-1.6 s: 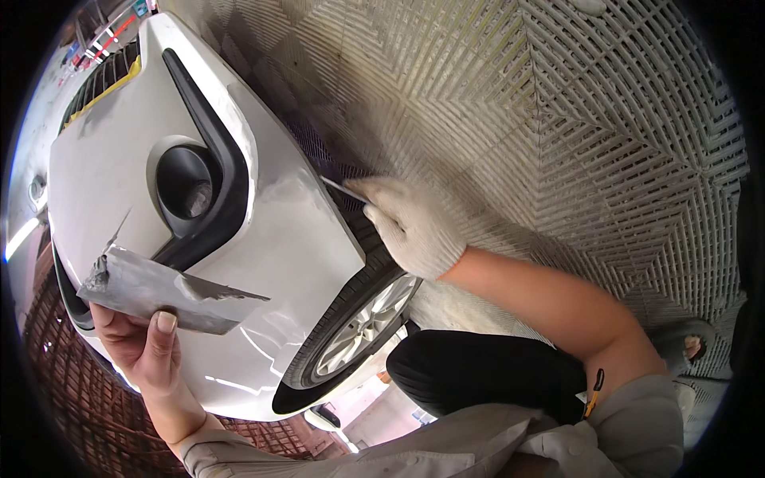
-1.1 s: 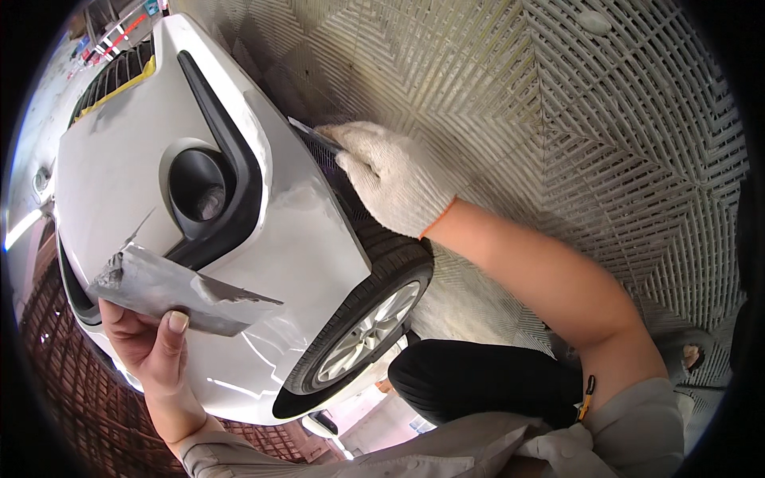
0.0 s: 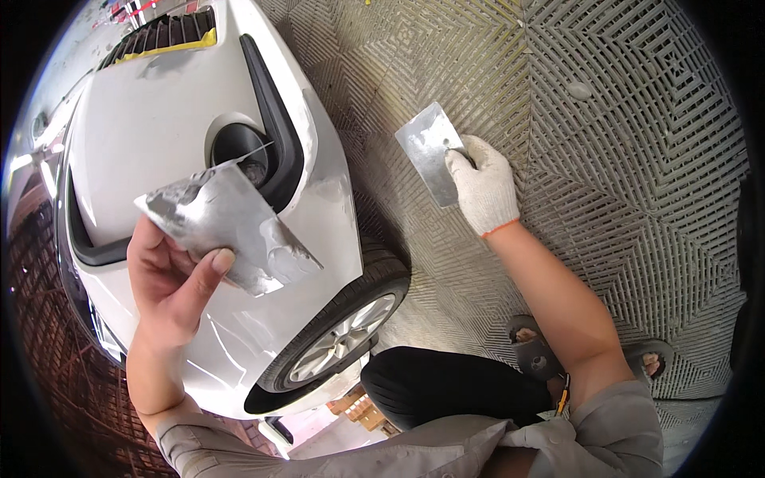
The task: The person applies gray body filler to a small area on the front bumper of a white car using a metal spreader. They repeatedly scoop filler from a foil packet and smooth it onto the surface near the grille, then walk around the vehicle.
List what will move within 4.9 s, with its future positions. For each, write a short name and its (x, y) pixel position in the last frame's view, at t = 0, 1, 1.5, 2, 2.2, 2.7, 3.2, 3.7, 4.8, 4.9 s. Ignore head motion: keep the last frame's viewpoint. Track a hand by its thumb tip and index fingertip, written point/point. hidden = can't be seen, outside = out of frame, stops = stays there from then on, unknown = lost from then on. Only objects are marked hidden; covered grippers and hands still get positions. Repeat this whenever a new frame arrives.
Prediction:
metal putty plate with gray filler: (227, 227) (276, 236) (242, 193) hidden hidden hidden hidden hidden hidden hidden
metal filler spreader: (432, 153) (344, 179) (540, 80) hidden hidden hidden hidden hidden hidden hidden
left hand: (221, 262)/(196, 189) (264, 238)/(283, 201) (222, 208)/(248, 163) unknown
right hand: (448, 155)/(446, 144) (396, 214)/(366, 167) (628, 72)/(583, 13) unknown

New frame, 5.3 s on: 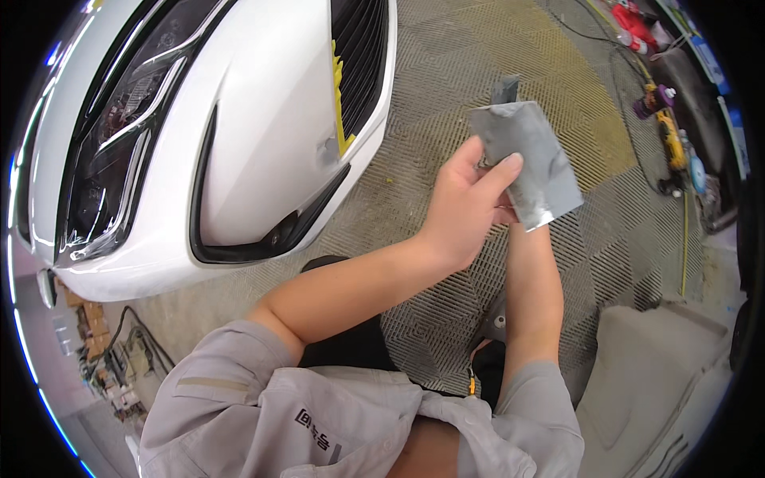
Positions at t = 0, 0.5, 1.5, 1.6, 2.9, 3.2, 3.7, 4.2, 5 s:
metal putty plate with gray filler: (528, 163) (340, 250) (302, 278) (302, 279) (310, 282) (312, 282) (310, 283) (318, 280) (320, 280)
metal filler spreader: (504, 92) (384, 149) (349, 173) (352, 174) (342, 179) (352, 145) (343, 162) (352, 177) (355, 170)
left hand: (514, 160)/(515, 148) (330, 259)/(313, 236) (289, 291)/(274, 267) (289, 291)/(274, 267) (295, 292)/(289, 268) (296, 291)/(289, 268) (294, 292)/(286, 268) (301, 289)/(294, 267) (305, 290)/(298, 266)
right hand: (515, 136)/(501, 126) (392, 172)/(375, 134) (350, 194)/(327, 171) (353, 196)/(329, 172) (353, 202)/(322, 180) (358, 171)/(329, 139) (346, 185)/(318, 162) (360, 195)/(334, 181) (359, 182)/(338, 174)

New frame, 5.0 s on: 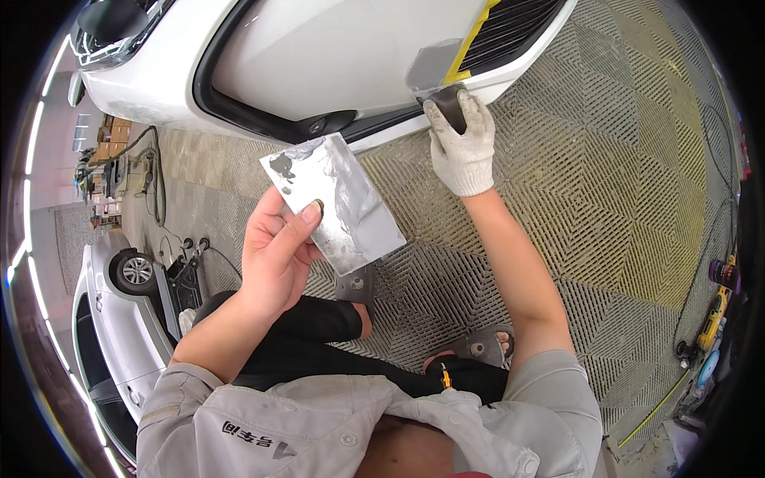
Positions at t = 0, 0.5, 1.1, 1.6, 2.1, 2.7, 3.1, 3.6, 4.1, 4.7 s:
metal filler spreader: (447, 110) (464, 96) (425, 113) (458, 73) (438, 97) (447, 78) (436, 105) (447, 82) (448, 99) (446, 111)
right hand: (443, 125)/(427, 102) (452, 126)/(450, 81) (421, 138)/(401, 101) (455, 106)/(432, 56) (432, 120)/(409, 88) (440, 107)/(420, 64) (421, 124)/(412, 92) (432, 112)/(428, 61) (436, 127)/(427, 81) (440, 133)/(425, 95)

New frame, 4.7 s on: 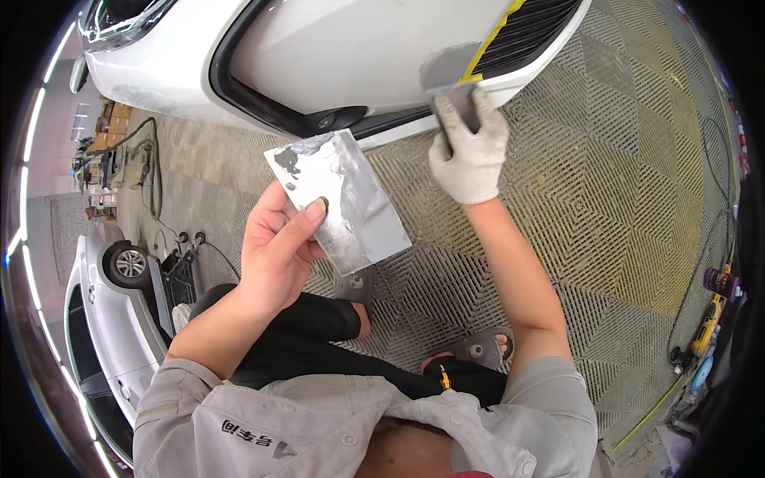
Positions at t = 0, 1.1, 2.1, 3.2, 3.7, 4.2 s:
metal putty plate with gray filler: (338, 202) (350, 195) (350, 151) (336, 173) (348, 173) (329, 183)
metal filler spreader: (457, 112) (511, 69) (463, 180) (470, 96) (468, 102) (483, 91)
left hand: (313, 202)/(323, 166) (325, 195)/(335, 160) (325, 165)/(325, 123) (310, 187)/(313, 146) (326, 185)/(326, 143) (306, 198)/(307, 159)
right hand: (449, 135)/(438, 96) (496, 95)/(501, 50) (477, 210)/(449, 166) (482, 124)/(469, 95) (480, 131)/(465, 102) (492, 104)/(468, 96)

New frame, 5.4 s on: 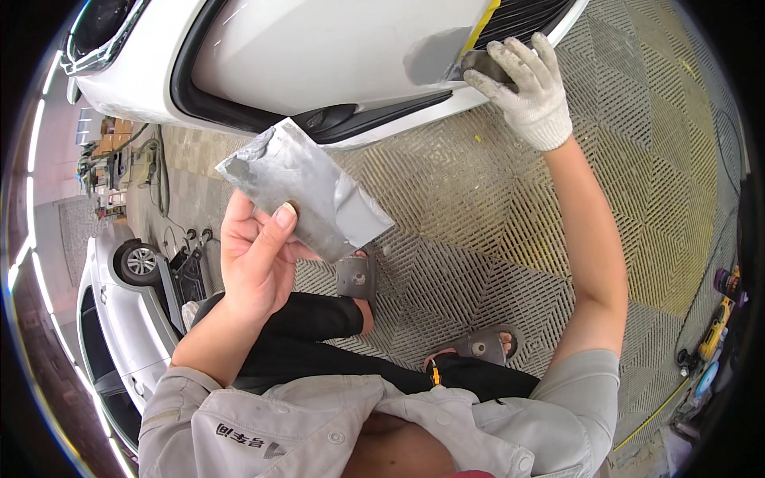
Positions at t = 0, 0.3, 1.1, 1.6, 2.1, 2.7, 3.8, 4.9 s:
metal filler spreader: (485, 69) (489, 60) (495, 51) (503, 45) (502, 34) (505, 33) (516, 58) (482, 59)
right hand: (495, 80)/(470, 73) (500, 71)/(475, 67) (515, 63)/(480, 52) (521, 62)/(488, 49) (522, 65)/(494, 46) (522, 56)/(495, 39) (521, 74)/(506, 51) (464, 85)/(487, 51)

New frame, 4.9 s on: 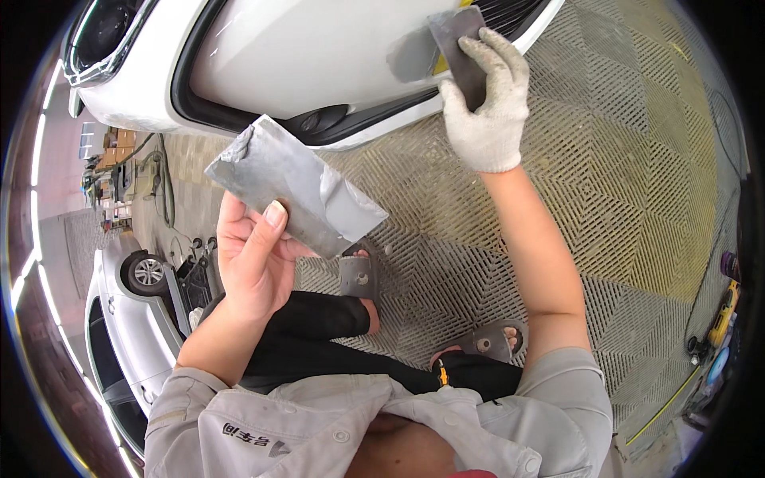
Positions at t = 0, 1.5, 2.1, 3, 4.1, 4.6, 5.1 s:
metal putty plate with gray filler: (295, 186) (284, 186) (288, 186) (277, 188) (273, 189) (282, 185) (303, 169)
metal filler spreader: (463, 53) (461, 58) (442, 99) (465, 37) (474, 50) (431, 102) (423, 192)
left hand: (270, 213)/(266, 165) (258, 219)/(254, 161) (262, 213)/(259, 160) (251, 216)/(248, 160) (251, 215)/(248, 167) (256, 209)/(253, 165) (280, 187)/(280, 146)
right hand: (449, 79)/(466, 44) (453, 88)/(467, 58) (443, 123)/(446, 97) (453, 74)/(444, 31) (461, 78)/(466, 39) (430, 124)/(419, 95) (432, 242)/(411, 190)

